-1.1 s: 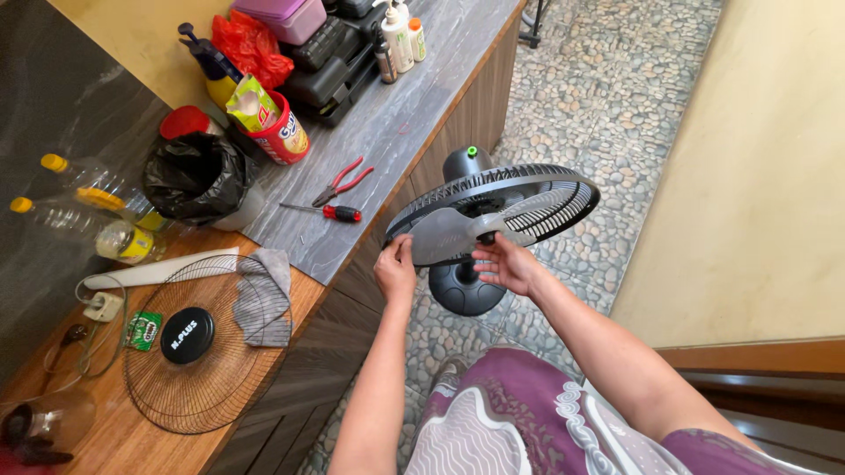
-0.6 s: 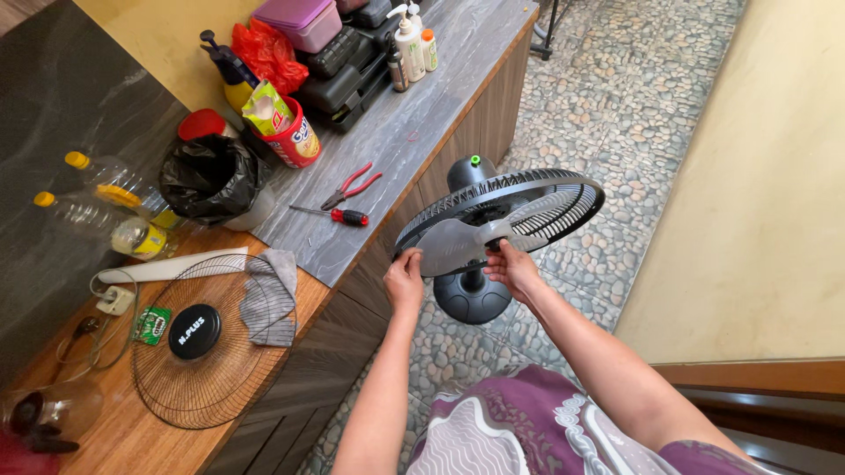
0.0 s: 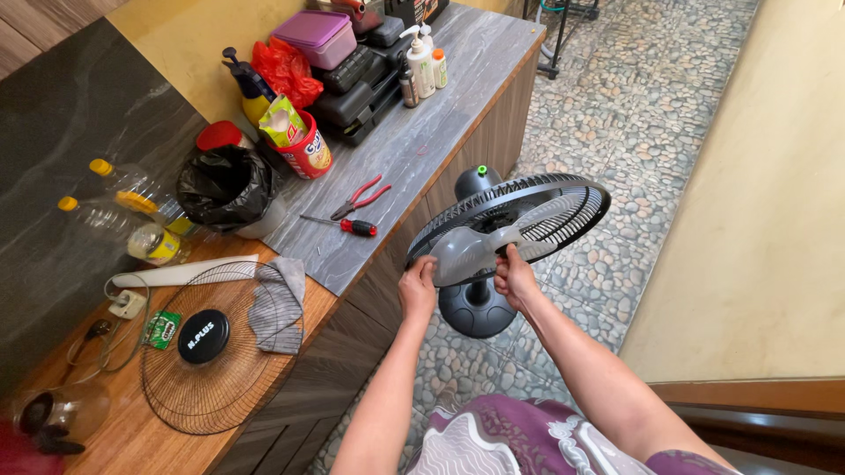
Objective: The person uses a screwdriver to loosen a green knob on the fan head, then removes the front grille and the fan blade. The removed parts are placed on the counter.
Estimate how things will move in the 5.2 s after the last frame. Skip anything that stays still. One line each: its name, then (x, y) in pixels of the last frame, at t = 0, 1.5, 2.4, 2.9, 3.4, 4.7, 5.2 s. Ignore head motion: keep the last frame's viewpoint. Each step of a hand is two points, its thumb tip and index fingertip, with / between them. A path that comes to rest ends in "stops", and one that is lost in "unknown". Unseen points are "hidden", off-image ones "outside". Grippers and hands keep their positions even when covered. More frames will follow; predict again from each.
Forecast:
right hand: (511, 243)/(499, 261) (519, 255)/(507, 264) stops

